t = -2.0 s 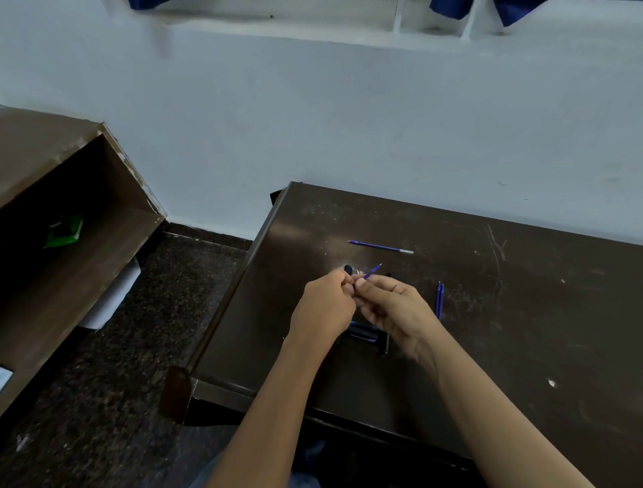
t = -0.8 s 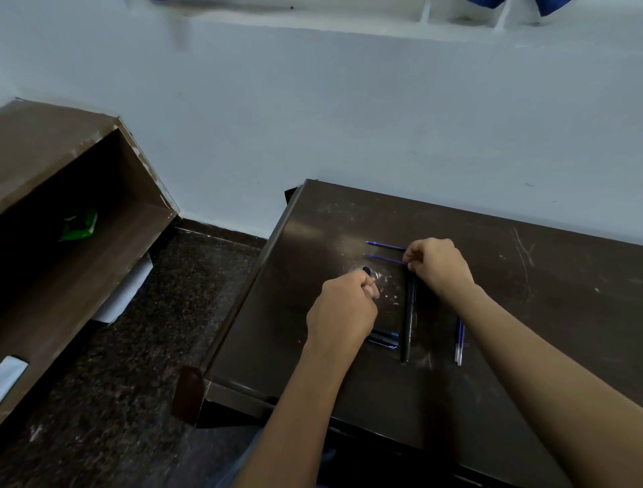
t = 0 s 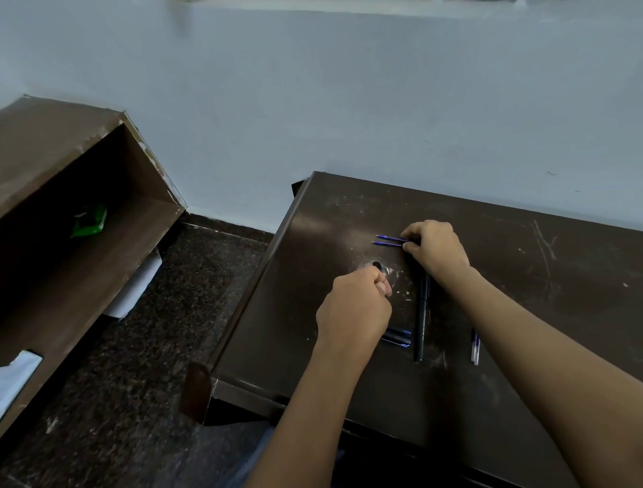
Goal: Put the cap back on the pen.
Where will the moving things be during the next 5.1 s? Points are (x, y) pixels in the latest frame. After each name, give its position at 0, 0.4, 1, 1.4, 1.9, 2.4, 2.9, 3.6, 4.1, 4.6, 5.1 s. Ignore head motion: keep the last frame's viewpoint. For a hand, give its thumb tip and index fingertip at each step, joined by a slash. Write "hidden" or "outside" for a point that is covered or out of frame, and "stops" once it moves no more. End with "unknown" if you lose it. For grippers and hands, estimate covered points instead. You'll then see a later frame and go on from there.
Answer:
black pen barrel: hidden hidden hidden hidden (372, 273) (388, 276) (385, 276) (395, 274) (381, 259) (386, 264) (400, 263)
blue ink refill: (477, 345) (477, 345) (477, 345) (477, 345) (477, 345) (516, 342) (527, 332) (529, 273) (438, 262) (447, 266) (485, 270)
black pen grip with blue tip: (399, 331) (399, 331) (399, 331) (399, 331) (399, 331) (399, 331) (399, 331) (399, 331) (378, 329) (399, 283) (476, 233)
left hand: (373, 279)/(389, 290) (372, 281)/(386, 291) (370, 282)/(385, 291) (370, 280)/(377, 282) (372, 271)/(379, 273) (391, 274)/(390, 270) (384, 275)/(389, 275) (393, 270)/(406, 276) (375, 255)/(392, 265) (379, 265)/(397, 264) (394, 260)/(413, 256)
right hand: (408, 244)/(403, 235) (411, 238)/(401, 234) (411, 236)/(400, 233) (409, 234)/(404, 226) (459, 291)/(475, 303) (463, 316)/(482, 324) (484, 308)/(494, 320) (433, 256)/(425, 253) (386, 332)/(381, 313) (398, 288)/(398, 282) (463, 224)/(460, 228)

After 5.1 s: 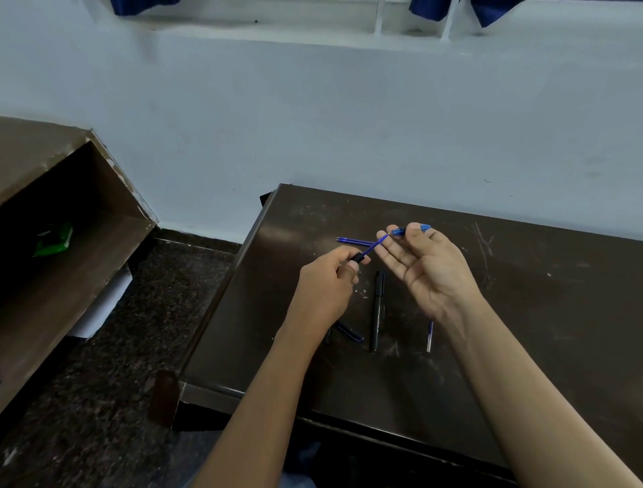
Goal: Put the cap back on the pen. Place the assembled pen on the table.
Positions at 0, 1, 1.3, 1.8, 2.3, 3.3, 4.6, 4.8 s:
black pen barrel: (355, 260) (372, 270) (390, 262) (385, 257) (374, 262) (382, 258) stops
black pen grip with blue tip: (411, 229) (409, 243) (416, 242) (411, 242) (412, 237) (411, 239) (404, 231) (405, 232)
left hand: (349, 257)/(366, 253) (389, 258)/(387, 267) (376, 252)/(386, 269) (381, 249)/(381, 259) (386, 251)/(382, 254) (370, 245)/(375, 264) (384, 257)/(400, 264) (380, 260)/(396, 270)
right hand: (407, 223)/(403, 227) (400, 243)/(398, 237) (406, 240)/(407, 234) (398, 244)/(401, 234) (402, 239)/(402, 228) (403, 236)/(403, 230) (398, 231)/(386, 221) (392, 234)/(386, 232)

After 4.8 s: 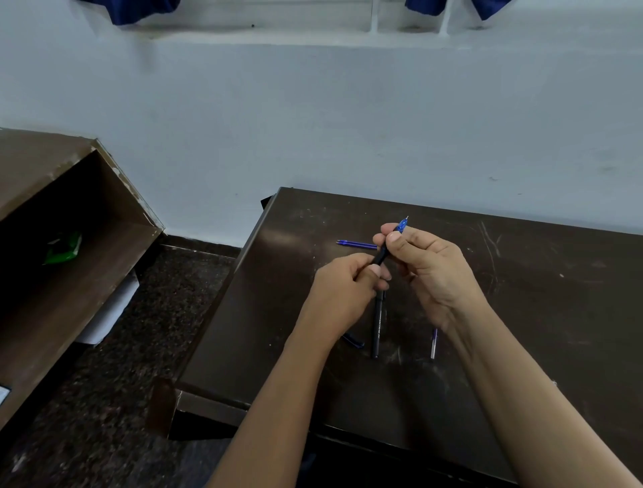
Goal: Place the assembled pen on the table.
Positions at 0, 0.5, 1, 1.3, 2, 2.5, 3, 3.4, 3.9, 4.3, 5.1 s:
black pen barrel: hidden (351, 258) (288, 251) (279, 250) (327, 269) (325, 288) (349, 284) (370, 321) (353, 329) hidden hidden
black pen grip with blue tip: (396, 233) (374, 229) (358, 224) (365, 234) hidden hidden hidden hidden hidden hidden hidden
black pen cap: (354, 341) (354, 341) (377, 284) (392, 245) (392, 253) (389, 264) (379, 254) (389, 282) (363, 286) (366, 284) (376, 287)
left hand: (374, 263)/(390, 273) (350, 255)/(356, 266) (335, 249)/(342, 253) (334, 253)/(343, 253) (351, 268)/(362, 272) (351, 273)/(355, 274) (353, 274)/(353, 279) (367, 301)/(352, 294) (355, 294)/(343, 283) (345, 289)/(338, 282) (343, 288)/(334, 284)
right hand: (384, 236)/(377, 233) (376, 250)/(375, 246) (347, 326)/(346, 318) (394, 255)/(391, 247) (391, 257)/(374, 250) (392, 269)/(371, 260) (363, 266)/(384, 249) (376, 295)/(379, 305) (366, 304)/(367, 298) (367, 296)/(379, 288) (369, 300)/(381, 296)

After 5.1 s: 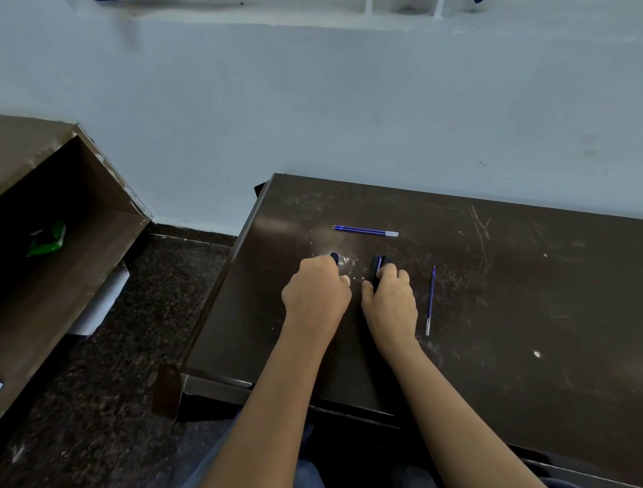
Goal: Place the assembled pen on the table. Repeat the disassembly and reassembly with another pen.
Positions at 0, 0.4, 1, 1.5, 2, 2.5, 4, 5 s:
black pen barrel: hidden hidden hidden hidden (327, 260) (346, 271) (355, 267) (326, 257)
black pen cap: (335, 258) (335, 258) (335, 258) (334, 263) (333, 244) (359, 262) (374, 257) (348, 310)
left hand: (344, 271)/(334, 267) (343, 272)/(332, 268) (341, 269)/(331, 265) (315, 262)/(318, 256) (328, 261)/(321, 271) (346, 277)/(349, 281) (357, 256)/(348, 279) (325, 250)/(323, 261)
right hand: (367, 282)/(379, 277) (369, 287)/(379, 280) (372, 281)/(381, 278) (332, 288)/(340, 279) (325, 286)/(318, 277) (364, 256)/(362, 260) (377, 255)/(366, 253) (351, 312)/(346, 298)

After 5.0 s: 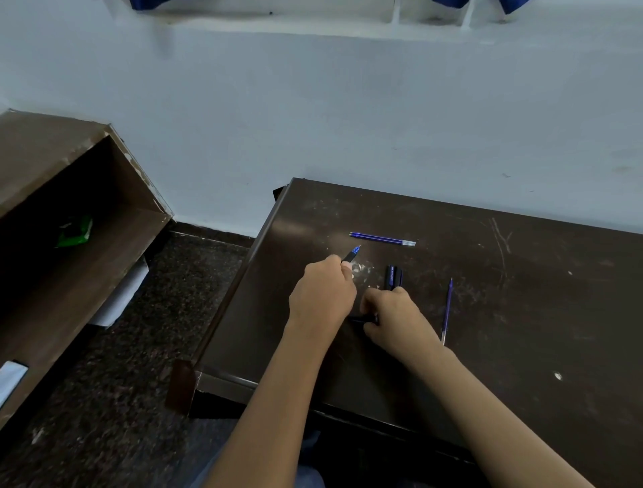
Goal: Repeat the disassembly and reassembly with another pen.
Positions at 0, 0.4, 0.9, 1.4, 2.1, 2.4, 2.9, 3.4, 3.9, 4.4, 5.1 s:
black pen barrel: (343, 265) (346, 269) (372, 287) (371, 279) (368, 270) (374, 271) (372, 271) (368, 270) (368, 271) (355, 266) (352, 263)
black pen grip with blue tip: (353, 254) (358, 257) (393, 275) (392, 268) (393, 259) (394, 262) (389, 261) (383, 261) (387, 263) (449, 246) (360, 316)
left hand: (342, 258)/(339, 269) (348, 265)/(344, 272) (377, 278)/(370, 299) (375, 271)/(369, 295) (377, 266)/(373, 273) (371, 260)/(372, 280) (370, 259)/(368, 272) (365, 258)/(366, 269) (367, 260)/(368, 272) (345, 257)/(354, 264) (342, 256)/(349, 257)
right hand: (365, 321)/(360, 307) (362, 285)/(362, 285) (375, 259)/(379, 277) (376, 261)/(378, 272) (376, 259)/(375, 257) (377, 256)/(377, 261) (375, 260)/(371, 262) (377, 258)/(367, 257) (367, 263)/(365, 263) (438, 253)/(449, 240) (368, 311)/(364, 302)

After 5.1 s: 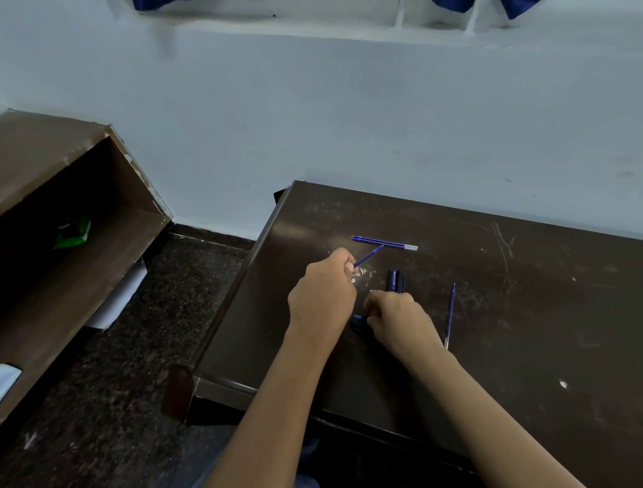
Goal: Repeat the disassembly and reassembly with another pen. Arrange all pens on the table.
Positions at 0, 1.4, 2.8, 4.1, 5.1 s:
black pen barrel: (353, 267) hidden hidden (362, 267) (353, 248)
blue ink refill: (369, 256) (377, 250) (373, 239) (381, 242) (381, 242)
blue ink refill: (450, 316) (450, 316) (450, 316) (419, 238) (368, 230)
left hand: (343, 259)/(349, 261) (354, 279)/(364, 279) (353, 273)/(357, 272) (358, 268)/(373, 275) (346, 249)/(359, 253)
right hand: (369, 315)/(364, 306) (400, 251)/(393, 248) (395, 232)/(384, 227) (413, 238)/(406, 236) (361, 319)/(361, 304)

